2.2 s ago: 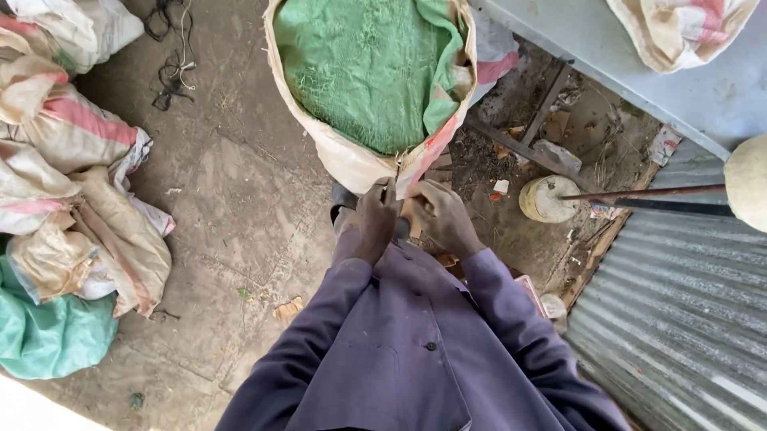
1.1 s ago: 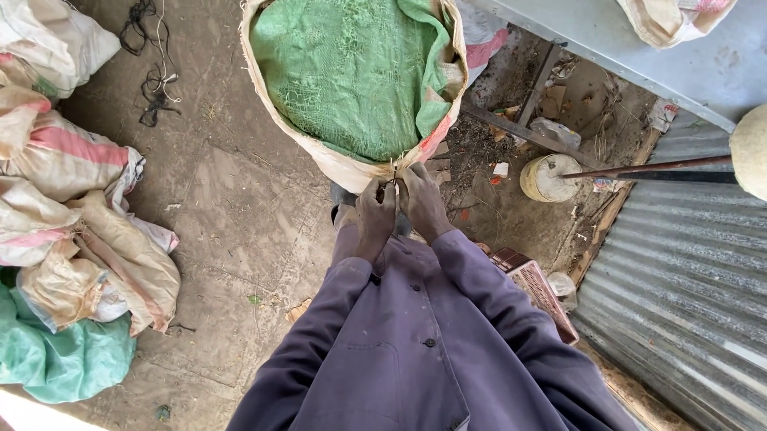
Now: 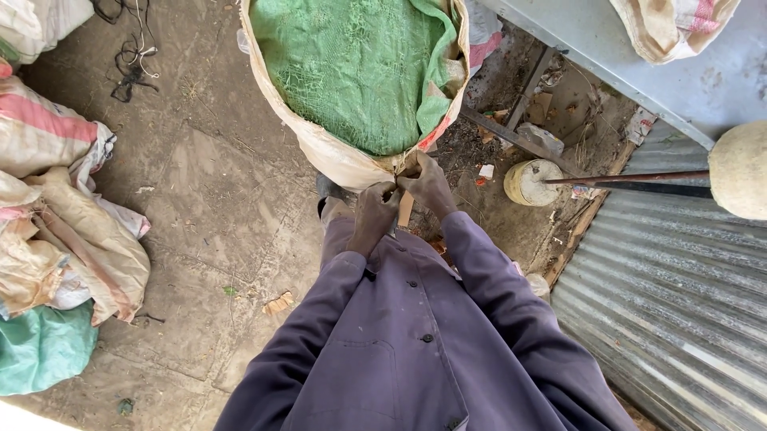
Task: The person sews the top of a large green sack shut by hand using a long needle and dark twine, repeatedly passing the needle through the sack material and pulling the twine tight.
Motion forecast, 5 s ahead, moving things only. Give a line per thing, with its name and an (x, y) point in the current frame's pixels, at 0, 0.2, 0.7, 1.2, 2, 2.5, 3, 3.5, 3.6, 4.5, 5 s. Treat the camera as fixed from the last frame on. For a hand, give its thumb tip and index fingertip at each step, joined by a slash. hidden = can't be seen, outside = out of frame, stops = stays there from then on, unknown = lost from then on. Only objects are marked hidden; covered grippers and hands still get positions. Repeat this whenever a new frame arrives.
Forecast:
cream woven sack with green cover: (357, 74) (357, 74) (357, 74) (357, 74) (357, 74) (357, 74) (357, 74) (376, 61) (372, 65) outside outside
black twine: (395, 180) (393, 177) (397, 177) (406, 181) (409, 205) (409, 195) (402, 197) (480, 207) (511, 233) outside outside
left hand: (403, 191)/(403, 193) (396, 183)/(400, 185) (398, 181)/(397, 175) (404, 189)/(405, 186) (405, 212)/(414, 210) (412, 187)/(416, 198) (392, 161)/(399, 178) (437, 196)/(440, 192) (415, 152)/(420, 158) outside outside
right hand: (397, 180)/(407, 168) (400, 179)/(409, 174) (394, 183)/(415, 180) (415, 185)/(424, 186) (415, 222)/(427, 229) (413, 217)/(419, 254) (410, 255)/(424, 286) (576, 245)/(550, 254) (687, 257)/(684, 260) outside outside

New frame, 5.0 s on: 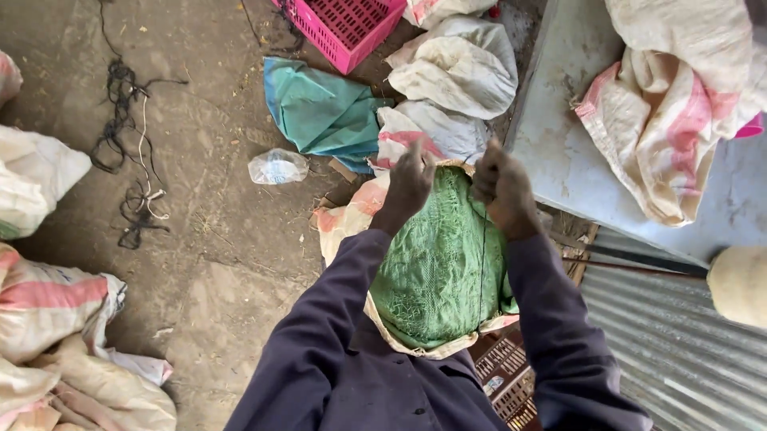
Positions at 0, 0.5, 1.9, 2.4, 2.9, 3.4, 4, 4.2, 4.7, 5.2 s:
cream woven sack with green cover: (431, 257) (443, 244) (435, 235) (426, 244) (428, 239) (425, 240) (424, 244) (424, 241) (419, 251) (420, 255)
black twine: (484, 245) (463, 206) (444, 188) (434, 192) (433, 190) (433, 185) (437, 176) (438, 172) (431, 197) (437, 206)
left hand: (432, 157)/(427, 139) (420, 159)/(421, 149) (417, 159)/(425, 145) (409, 173)/(413, 162) (402, 158)/(413, 154) (405, 157)/(411, 162) (409, 163)/(412, 166) (427, 159)/(408, 161) (408, 173)/(408, 166) (415, 171)/(417, 170)
right hand: (492, 145)/(497, 176) (428, 86)/(448, 103) (381, 64)/(393, 81) (361, 81)/(379, 93) (368, 88)/(385, 99) (373, 92)/(380, 108) (380, 79)/(390, 96) (376, 75)/(389, 90) (359, 96)/(374, 109) (360, 108)/(367, 119)

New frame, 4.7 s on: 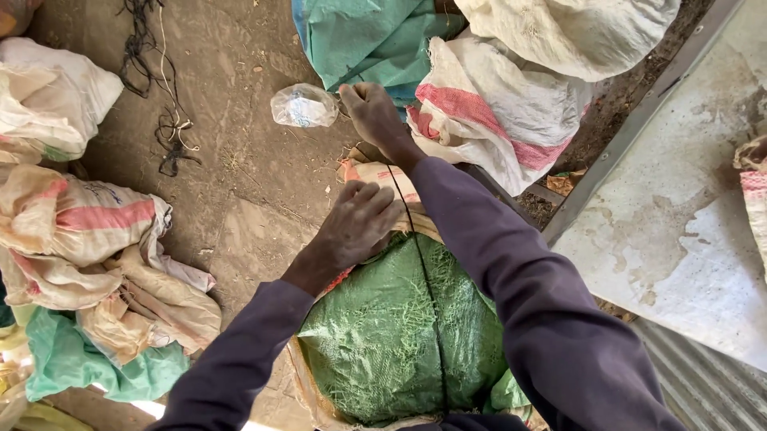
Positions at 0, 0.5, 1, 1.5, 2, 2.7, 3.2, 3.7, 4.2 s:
cream woven sack with green cover: (401, 305) (402, 310) (419, 310) (419, 303) (412, 317) (421, 323) stops
black twine: (421, 257) (427, 272) (436, 350) (433, 338) (430, 346) (436, 358) (397, 399) outside outside
left hand: (393, 220)/(394, 210) (397, 226)/(405, 220) (403, 201)/(409, 201) (395, 203)/(407, 196) (402, 247)/(395, 234) (379, 370)/(394, 406) outside outside outside
right hand: (340, 85)/(361, 109) (333, 112)/(349, 123) (390, 241)/(403, 243) (392, 232)/(396, 245) (400, 231)/(410, 251) (427, 294)/(425, 290) outside outside outside

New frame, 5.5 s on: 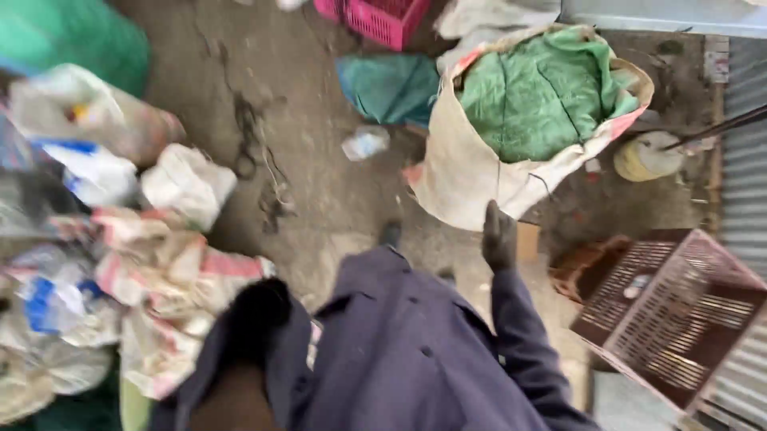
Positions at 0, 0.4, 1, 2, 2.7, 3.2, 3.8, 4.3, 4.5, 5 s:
cream woven sack with green cover: (533, 114) (533, 114) (533, 114) (535, 122) (540, 124) (531, 119) (534, 117) (557, 110) (539, 116) (549, 114)
black twine: (500, 162) (513, 191) (531, 158) (514, 166) (503, 161) (506, 151) (501, 152) (484, 151) (471, 152) (480, 155)
left hand: (365, 183)/(365, 173) (467, 87)/(463, 70) (472, 176)/(479, 172) (470, 162)/(460, 156) (474, 166)/(467, 159) (455, 170)/(445, 159) (455, 177)/(445, 171) (491, 173)/(486, 173) (463, 179)/(458, 167) (478, 168)/(473, 162)
right hand: (493, 200)/(490, 231) (495, 203)/(486, 234) (544, 203)/(519, 228) (508, 223)/(469, 226) (501, 233)/(464, 233) (507, 225)/(468, 225) (505, 220)/(466, 220) (495, 212)/(458, 217) (473, 205)/(445, 208) (490, 204)/(472, 208)

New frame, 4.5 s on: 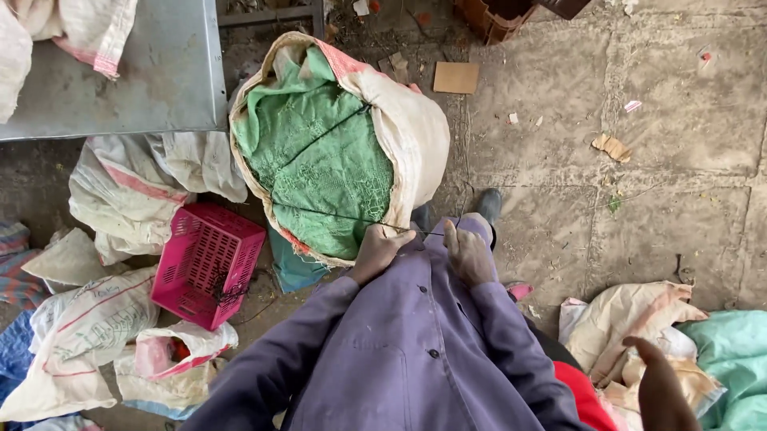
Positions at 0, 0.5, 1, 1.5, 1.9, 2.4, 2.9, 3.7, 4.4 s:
cream woven sack with green cover: (332, 150) (331, 143) (333, 142) (330, 144) (318, 154) (315, 162) (313, 144) (301, 159) (298, 152)
black twine: (381, 224) (386, 218) (401, 218) (389, 219) (378, 212) (342, 200) (364, 193) (362, 211) (353, 210)
left hand: (414, 233)/(401, 242) (403, 227)/(397, 233) (411, 239)/(403, 245) (405, 223)/(395, 234) (394, 209)/(394, 214) (398, 197)/(392, 193) (405, 195)/(396, 191) (389, 227)/(389, 213) (383, 217)/(388, 213)
right hand: (444, 219)/(448, 248) (443, 205)/(447, 218) (435, 226)/(444, 234) (421, 220)/(434, 230) (432, 228)/(434, 205) (363, 203)/(368, 205) (419, 211)/(419, 204) (383, 207)/(391, 212) (392, 229)/(400, 219)

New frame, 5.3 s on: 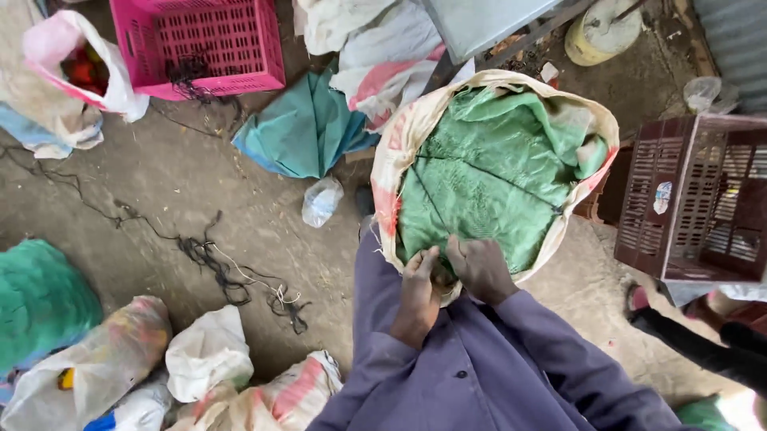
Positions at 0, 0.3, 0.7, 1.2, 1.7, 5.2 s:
cream woven sack with green cover: (491, 180) (506, 180) (509, 174) (495, 163) (450, 217) (450, 217)
black twine: (437, 215) (453, 229) (464, 235) (441, 198) (481, 220) (548, 211)
white string: (252, 278) (252, 278) (252, 278) (252, 278) (252, 278) (329, 292)
left hand: (438, 246)/(435, 259) (432, 245)/(433, 271) (400, 258)/(411, 272) (465, 174)/(462, 192) (476, 229)/(476, 229) (330, 298)/(350, 283)
right hand: (449, 239)/(471, 268) (462, 258)/(477, 270) (456, 257)/(475, 267) (480, 251)/(476, 246) (504, 204)/(527, 235) (598, 206)/(582, 237)

